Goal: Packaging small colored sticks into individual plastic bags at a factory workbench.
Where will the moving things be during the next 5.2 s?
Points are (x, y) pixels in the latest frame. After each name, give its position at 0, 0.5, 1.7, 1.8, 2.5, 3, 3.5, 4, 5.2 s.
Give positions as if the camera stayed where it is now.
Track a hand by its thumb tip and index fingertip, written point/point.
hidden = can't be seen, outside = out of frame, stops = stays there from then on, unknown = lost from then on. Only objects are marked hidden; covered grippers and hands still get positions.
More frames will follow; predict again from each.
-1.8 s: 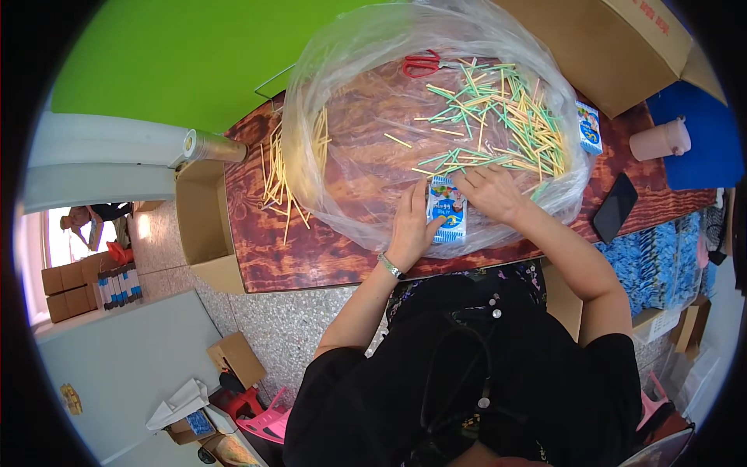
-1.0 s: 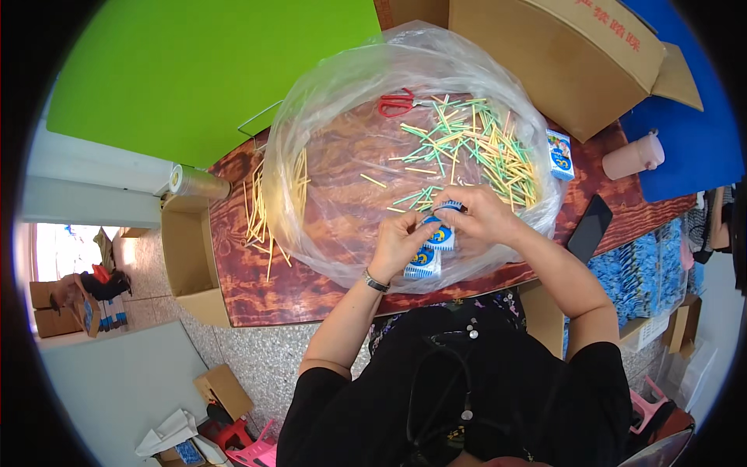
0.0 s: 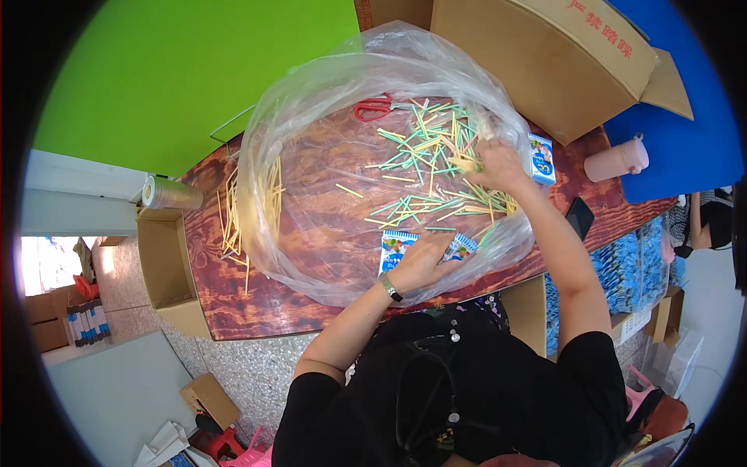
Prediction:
blue and white printed packet: (459, 246) (462, 247) (403, 212) (404, 210) (389, 196) (386, 199) (391, 208) (385, 217) (392, 203)
bunch of thin colored sticks: (472, 167) (480, 168) (460, 170) (457, 169) (412, 183) (406, 180) (414, 194) (391, 205) (410, 180)
left hand: (459, 265)/(457, 237) (465, 263)/(456, 243) (406, 226)/(394, 220) (407, 224)/(393, 218) (402, 207)/(379, 204) (400, 208)/(379, 208) (396, 213)/(380, 210) (399, 215)/(379, 197) (400, 216)/(387, 196)
right hand: (473, 177)/(484, 146) (481, 166)/(487, 153) (468, 178)/(468, 168) (466, 180)/(466, 169) (444, 182)/(440, 174) (442, 178)/(436, 169) (436, 207)/(437, 193) (412, 198)/(382, 178) (426, 188)/(391, 158)

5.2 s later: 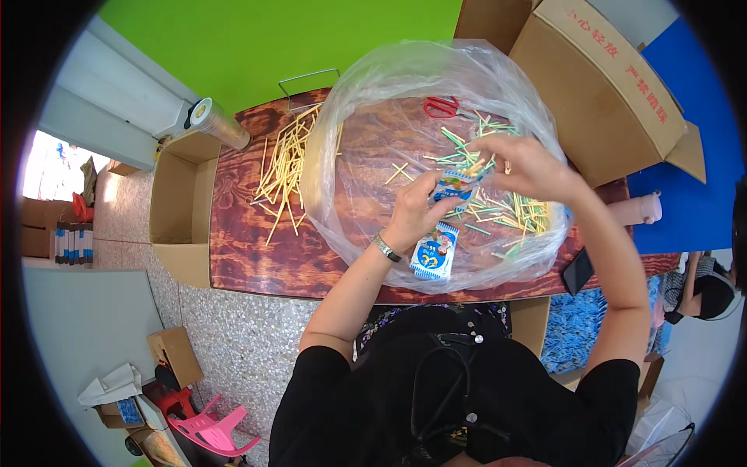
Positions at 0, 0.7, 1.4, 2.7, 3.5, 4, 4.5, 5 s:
blue and white printed packet: (453, 188) (372, 201) stops
blue and white printed packet: (434, 251) (434, 251) (450, 230) (491, 251) (474, 221) (459, 215) (462, 210) (469, 209)
bunch of thin colored sticks: hidden hidden hidden (521, 215) (520, 214) (502, 225) (502, 204) (490, 204)
left hand: (455, 202)/(449, 180) (356, 192)/(361, 200) (445, 235)/(438, 232) (480, 253)/(472, 251) (473, 232)/(465, 230) (455, 228)/(443, 226) (457, 221)/(447, 213) (452, 221)/(456, 205)
right hand: (490, 180)/(470, 145) (446, 234)/(456, 220) (466, 223)/(467, 210) (526, 211)/(534, 203) (536, 221)/(536, 223) (504, 237)/(508, 236) (505, 222)/(508, 213) (502, 218)/(508, 201)

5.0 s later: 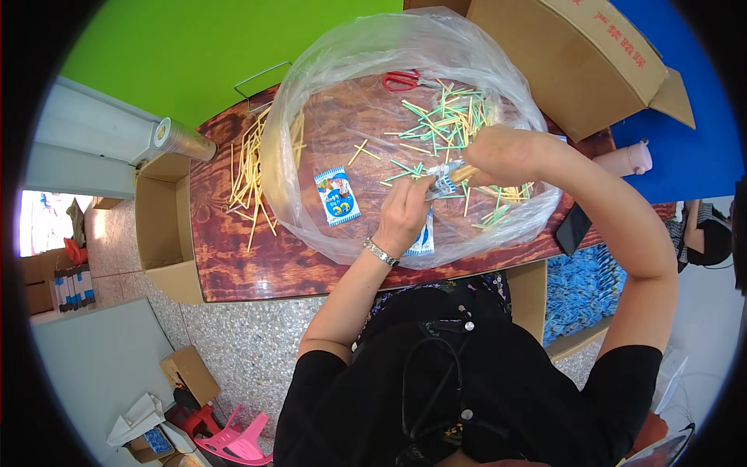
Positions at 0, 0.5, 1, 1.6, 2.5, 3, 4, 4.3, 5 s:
blue and white printed packet: (442, 182) (397, 178) (337, 209) stops
blue and white printed packet: (419, 231) (419, 231) (408, 216) (441, 202) (436, 196) (462, 200) (429, 189) (423, 188) (432, 191)
bunch of thin colored sticks: hidden hidden hidden hidden (500, 127) (507, 143) (482, 187) (484, 188) (457, 178)
left hand: (427, 197)/(428, 180) (403, 195)/(397, 179) (339, 209)/(315, 187) (436, 218)/(418, 221) (438, 216)/(417, 217) (456, 219)/(446, 213) (428, 206)/(413, 200) (424, 204)/(408, 201) (422, 203)/(414, 199)
right hand: (479, 186)/(482, 168) (449, 195)/(444, 165) (434, 201)/(429, 191) (468, 196)/(461, 183) (517, 155)/(503, 141) (505, 160)/(506, 153) (486, 199)/(487, 199) (492, 191)/(494, 187) (475, 188)/(478, 175)

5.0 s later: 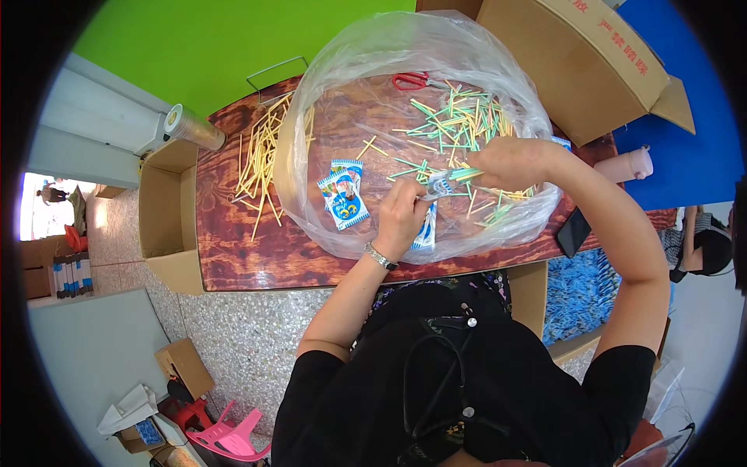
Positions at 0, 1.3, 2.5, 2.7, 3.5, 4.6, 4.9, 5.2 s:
blue and white printed packet: (439, 187) (343, 197) (338, 203) stops
blue and white printed packet: (424, 228) (416, 210) (471, 215) (473, 216) (457, 197) (354, 199) stops
blue and white printed packet: hidden hidden (406, 213) (406, 213) (406, 213) (470, 192) (428, 184) (427, 191)
bunch of thin colored sticks: hidden hidden (476, 175) (477, 170) (510, 172) (499, 191) (483, 189) (478, 191)
left hand: (429, 197)/(421, 193) (352, 197)/(331, 177) (464, 230)/(458, 215) (464, 229)/(456, 217) (457, 212)/(450, 195) (469, 194)/(476, 187) (438, 191)/(440, 187) (434, 199)/(427, 198)
right hand: (482, 184)/(484, 172) (437, 199)/(431, 186) (470, 186)/(485, 159) (469, 181)/(484, 160) (499, 156)/(500, 166) (477, 199)/(475, 202) (486, 198)/(489, 194) (481, 196)/(484, 197)

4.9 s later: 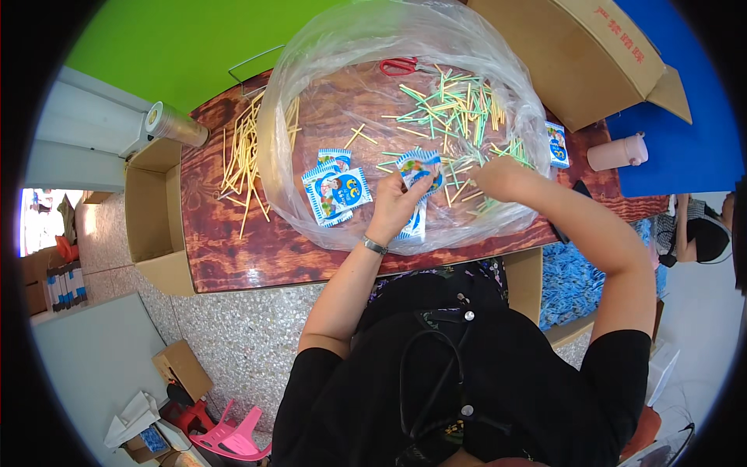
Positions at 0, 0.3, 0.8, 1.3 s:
bunch of thin colored sticks: (476, 175) (471, 177) (456, 156) (443, 169)
left hand: (431, 179)/(433, 175) (427, 187)/(419, 186) (428, 183)/(409, 180) (421, 184)/(414, 173)
right hand: (480, 185)/(482, 181) (474, 183)/(477, 183) (467, 170)/(468, 159) (456, 181)/(457, 155)

